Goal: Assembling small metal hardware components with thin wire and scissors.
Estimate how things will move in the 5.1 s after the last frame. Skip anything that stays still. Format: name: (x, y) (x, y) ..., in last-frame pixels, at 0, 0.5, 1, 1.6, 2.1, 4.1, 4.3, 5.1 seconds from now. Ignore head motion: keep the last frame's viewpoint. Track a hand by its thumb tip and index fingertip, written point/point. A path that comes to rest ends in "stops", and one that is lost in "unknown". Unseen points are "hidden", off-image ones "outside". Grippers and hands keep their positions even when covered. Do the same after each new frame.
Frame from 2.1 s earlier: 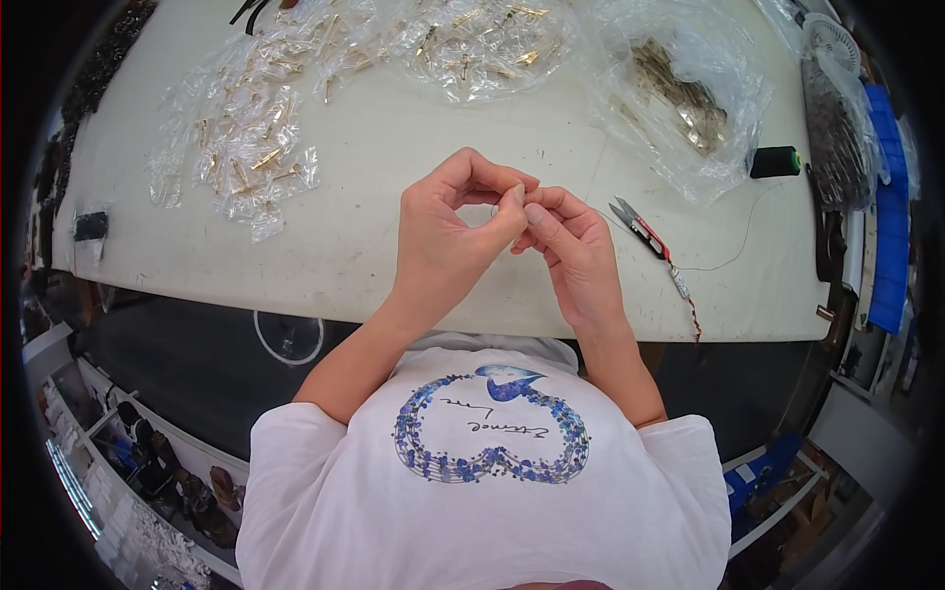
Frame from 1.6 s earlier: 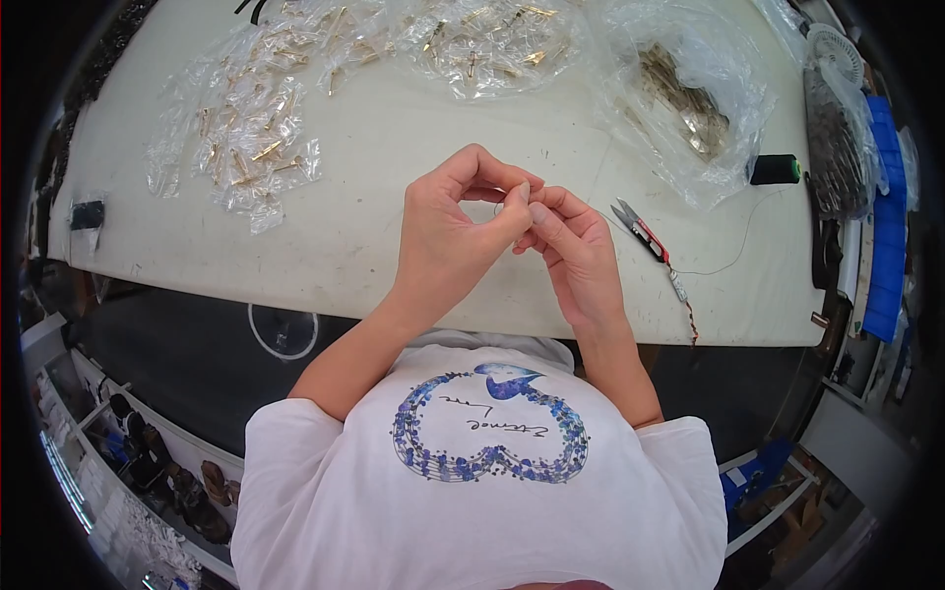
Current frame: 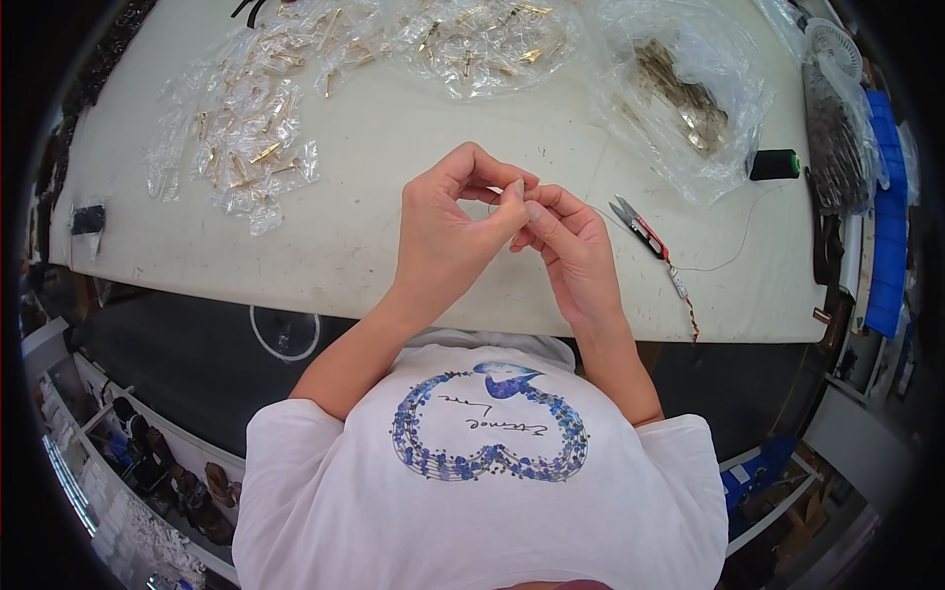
thin black thread: (608, 220) (608, 219) (608, 220) (535, 201) (522, 196) stops
sewing needle: (524, 196) (524, 196) (524, 196) (533, 127) (510, 147) stops
left hand: (520, 188)/(516, 189) (520, 190)/(515, 188) (520, 191)/(515, 189) (511, 130)/(510, 127) (505, 141)/(502, 139) (511, 143)/(510, 142) stops
right hand: (530, 206)/(515, 202) (529, 204)/(515, 201) (529, 205)/(515, 201) (535, 134)/(524, 132) (518, 156)/(506, 152) stops

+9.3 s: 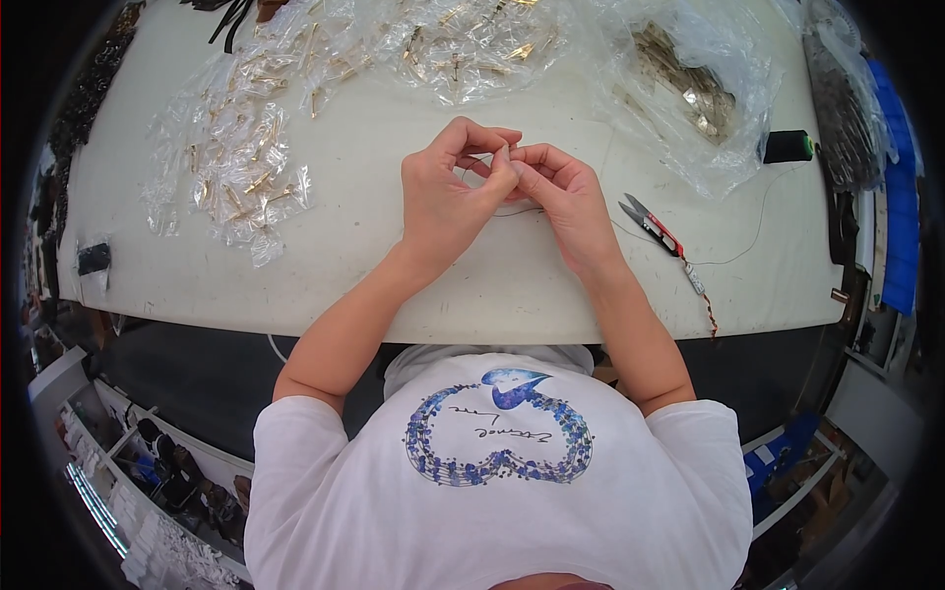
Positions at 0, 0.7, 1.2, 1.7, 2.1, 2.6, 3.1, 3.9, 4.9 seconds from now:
red and black thread snips: (654, 227) (654, 227) (654, 227) (654, 227) (654, 227) (654, 227) (654, 227) (654, 227) (610, 184)
thin black thread: (524, 211) (524, 209) (523, 210) (523, 209) (524, 208) (524, 209) (536, 206) (593, 225) (565, 224)
sewing needle: (509, 155) (509, 155) (509, 155) (508, 155) (508, 156) (507, 157) (528, 144) hidden hidden
left hand: (507, 152)/(506, 147) (505, 154)/(503, 148) (506, 154)/(502, 148) (507, 154)/(501, 149) (507, 154)/(502, 150) (506, 155)/(503, 151) (501, 147)/(499, 143) (479, 146)/(487, 137) (531, 170)/(548, 170)
right hand: (514, 164)/(503, 164) (514, 166)/(503, 163) (513, 165)/(503, 163) (512, 165)/(502, 162) (513, 165)/(502, 162) (512, 166)/(502, 163) (534, 154)/(527, 153) (670, 197)/(669, 190) (559, 175)/(563, 164)

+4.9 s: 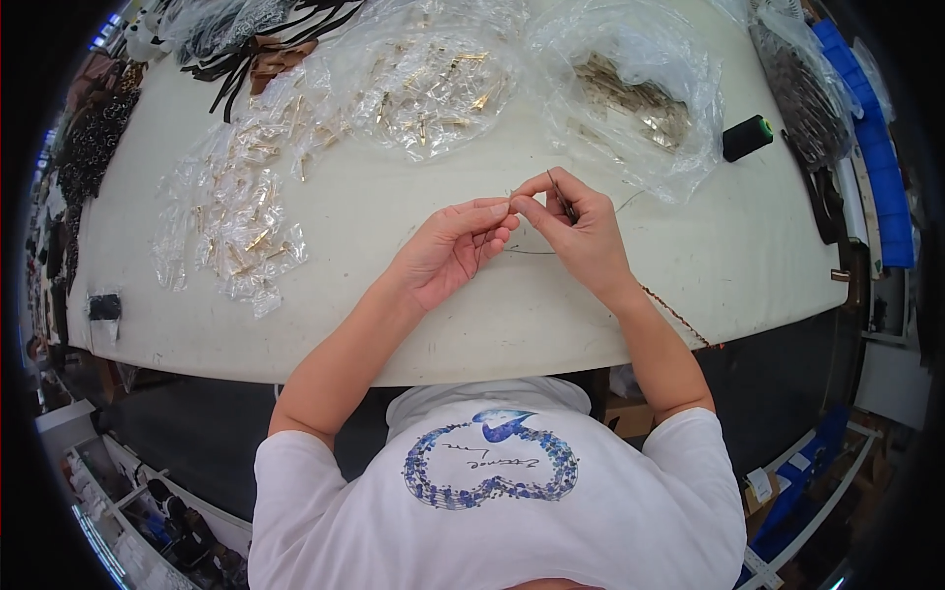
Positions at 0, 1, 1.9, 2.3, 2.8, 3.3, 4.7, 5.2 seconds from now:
red and black thread snips: (565, 204) (502, 209) (638, 190) (667, 230) stops
thin black thread: (534, 252) (486, 245) (552, 254) (507, 223) (543, 232) (497, 224) (517, 213) (499, 206)
sewing needle: hidden hidden hidden hidden hidden hidden (523, 164) (505, 190)
left hand: (496, 206)/(513, 205) (489, 209)/(491, 203) (469, 189)/(472, 187) (466, 188)/(470, 180) (471, 192)/(478, 193) (469, 197)/(475, 186) (484, 209)/(488, 203) (477, 207)/(482, 196)
right hand: (521, 206)/(525, 197) (512, 215)/(489, 234) (628, 196)/(619, 184) (542, 211)/(543, 202) (542, 197)/(545, 190) (529, 215)/(534, 214) (520, 198)/(509, 183) (517, 201)/(512, 188)

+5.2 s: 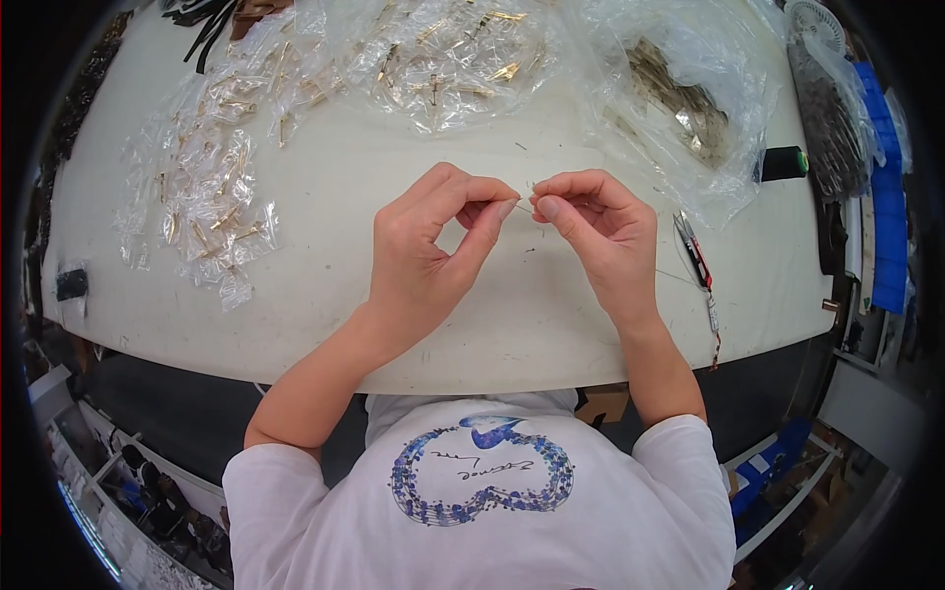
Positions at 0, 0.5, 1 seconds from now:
thin black thread: (527, 211) (582, 240) (655, 273)

